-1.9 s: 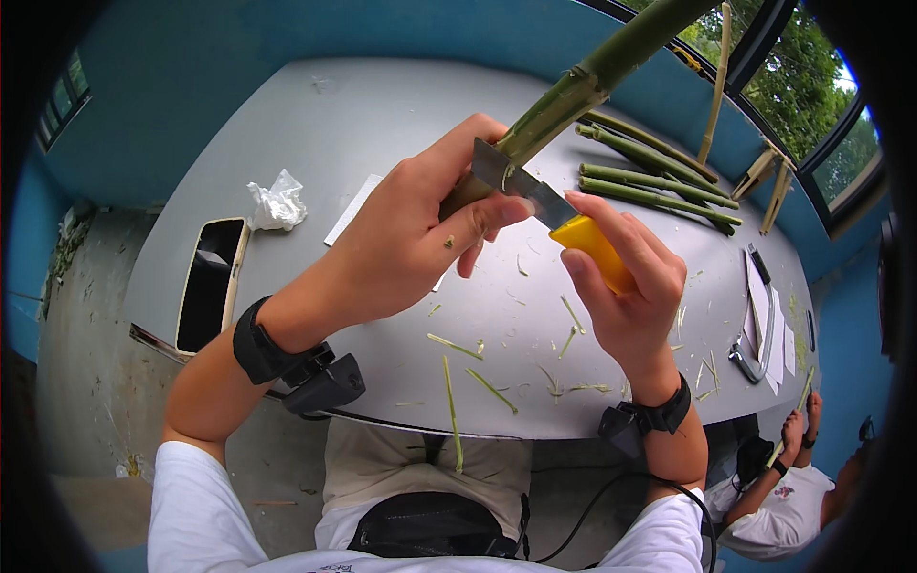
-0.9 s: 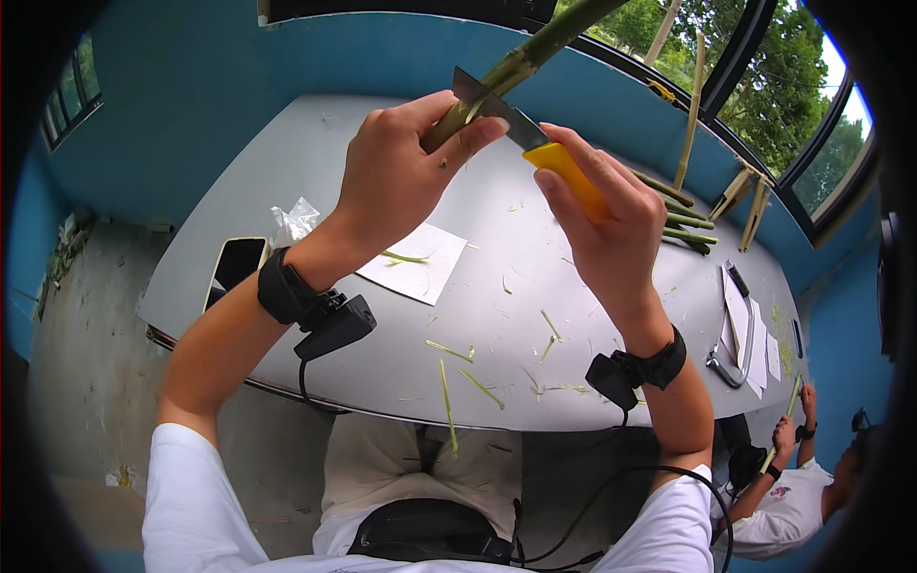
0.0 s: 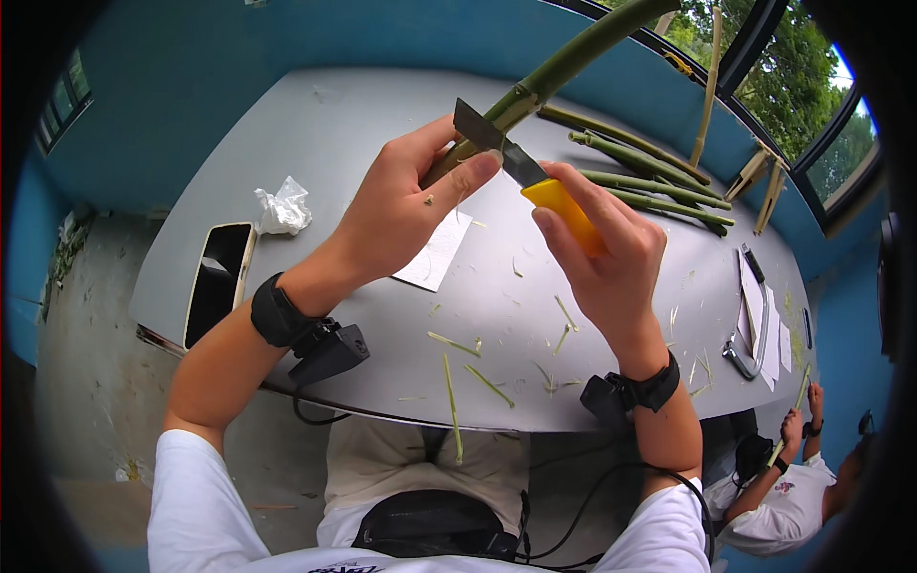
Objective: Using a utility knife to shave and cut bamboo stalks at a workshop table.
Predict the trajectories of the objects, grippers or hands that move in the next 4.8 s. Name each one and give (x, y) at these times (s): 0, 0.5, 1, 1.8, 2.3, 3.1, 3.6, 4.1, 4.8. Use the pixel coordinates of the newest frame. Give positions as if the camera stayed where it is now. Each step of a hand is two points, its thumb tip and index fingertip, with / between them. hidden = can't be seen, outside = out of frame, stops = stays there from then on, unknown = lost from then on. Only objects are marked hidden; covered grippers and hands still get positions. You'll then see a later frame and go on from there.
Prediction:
green bamboo stalk: (507, 112) (504, 122) (481, 145) (485, 138) (487, 136) (497, 132) (506, 129) (478, 152) (508, 131)
yellow utility knife: (542, 188) (552, 202) (561, 201) (545, 222) (542, 218) (545, 216) (558, 214) (567, 205) (559, 212)
left hand: (501, 161)/(483, 171) (508, 187)/(471, 194) (523, 190)/(457, 212) (514, 209)/(507, 159) (514, 216)/(509, 164) (519, 213)/(498, 175) (526, 202)/(479, 199) (521, 188)/(467, 186) (524, 198)/(488, 170)
right hand: (534, 210)/(547, 163) (539, 225)/(557, 170) (547, 226)/(570, 166) (539, 244)/(543, 188) (538, 242)/(545, 187) (537, 241)/(550, 185) (545, 238)/(566, 180) (554, 228)/(574, 170) (545, 237)/(567, 177)

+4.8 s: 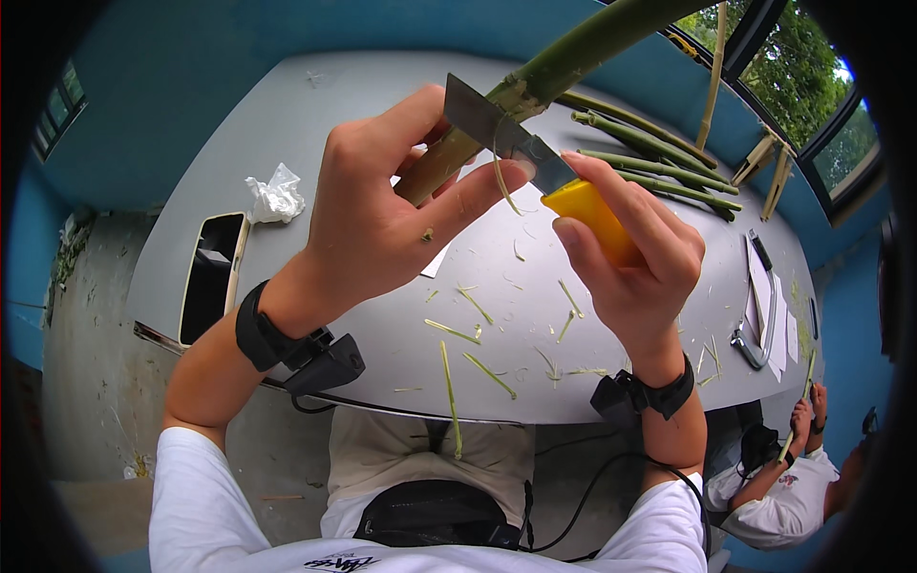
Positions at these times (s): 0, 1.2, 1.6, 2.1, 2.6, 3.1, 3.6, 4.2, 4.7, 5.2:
green bamboo stalk: (504, 103) (508, 103) (507, 102) (466, 125) (502, 111) (505, 100) (461, 132) (509, 105) (517, 111) (483, 114)
yellow utility knife: (562, 191) (560, 188) (559, 187) (572, 180) (551, 193) (561, 189) (571, 189) (560, 193) (568, 194) (596, 185)
left hand: (524, 175)/(484, 146) (501, 169)/(497, 157) (518, 175)/(492, 150) (523, 163)/(485, 155) (506, 173)/(477, 171) (523, 173)/(499, 153) (531, 177)/(477, 160) (514, 176)/(486, 159) (528, 179)/(498, 159) (526, 164)/(476, 181)
right hand: (547, 218)/(570, 152) (550, 215)/(563, 152) (550, 215)/(567, 154) (555, 211)/(583, 146) (545, 221)/(555, 160) (551, 216)/(569, 152) (558, 217)/(579, 150) (550, 218)/(564, 156) (555, 220)/(575, 155) (574, 210)/(609, 145)

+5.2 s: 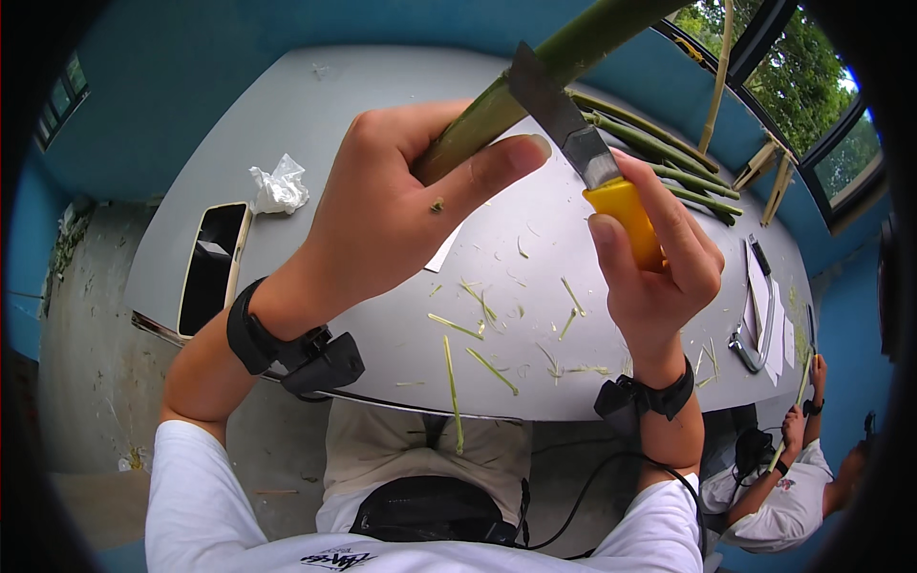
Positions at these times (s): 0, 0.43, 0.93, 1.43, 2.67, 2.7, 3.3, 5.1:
green bamboo stalk: (494, 110) (503, 99) (531, 153) (547, 200) (507, 125) (500, 121) (480, 116) (489, 353)
yellow utility knife: (603, 185) (617, 164) (653, 166) (636, 166) (566, 198) (561, 202) (534, 221) (508, 443)
left hand: (536, 162)/(484, 177) (490, 125)/(510, 141) (528, 178)/(552, 195) (542, 219)/(562, 230) (489, 218)/(514, 152) (489, 216)/(512, 150) (490, 221)/(509, 153) (461, 462)/(457, 407)
right hand: (580, 209)/(617, 146) (599, 190)/(617, 140) (592, 181)/(614, 149) (592, 176)/(601, 184) (557, 226)/(568, 209) (556, 230)/(566, 212) (539, 244)/(534, 205) (514, 459)/(505, 420)

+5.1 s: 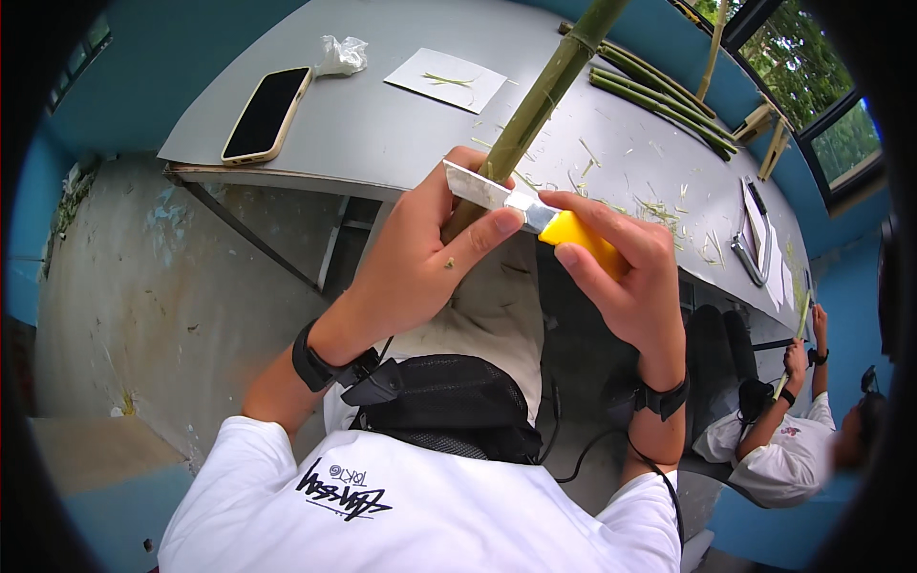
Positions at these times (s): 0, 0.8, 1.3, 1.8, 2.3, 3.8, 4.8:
green bamboo stalk: (542, 99) (533, 119) (518, 122) (519, 131) (513, 139) (487, 160) (476, 162)
yellow utility knife: (553, 225) (524, 244) (515, 247) (503, 257) stops
left hand: (517, 209)/(506, 181) (494, 236)/(490, 212) (482, 242)/(486, 213) (471, 244)/(477, 212) (476, 243)/(476, 230) (473, 249)/(452, 225) (469, 241)/(451, 215)
right hand: (559, 249)/(550, 196) (537, 267)/(529, 227) (524, 271)/(522, 224) (506, 278)/(506, 227) stops

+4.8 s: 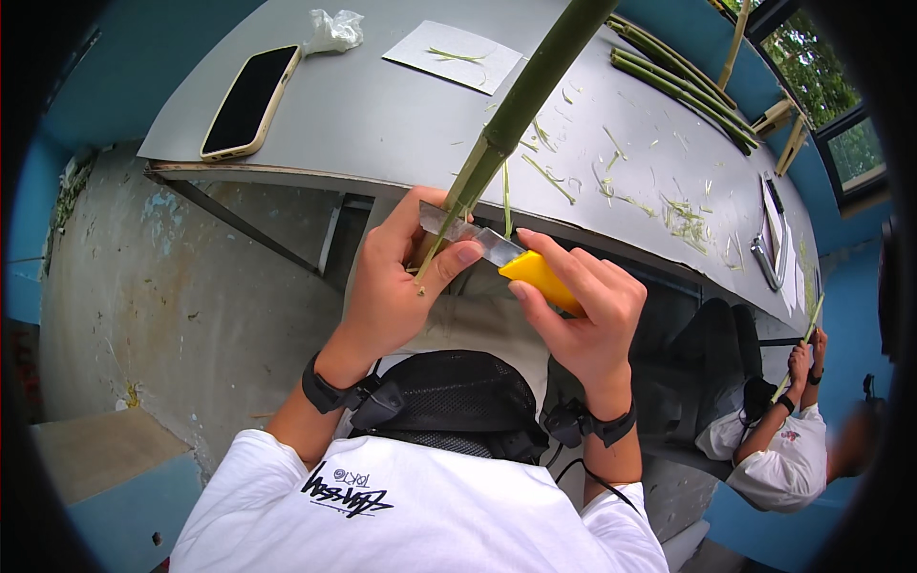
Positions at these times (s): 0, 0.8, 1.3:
green bamboo stalk: (489, 153) (481, 163) (475, 169)
left hand: (480, 245)/(460, 213) (477, 248)/(465, 231) (486, 249)/(464, 229)

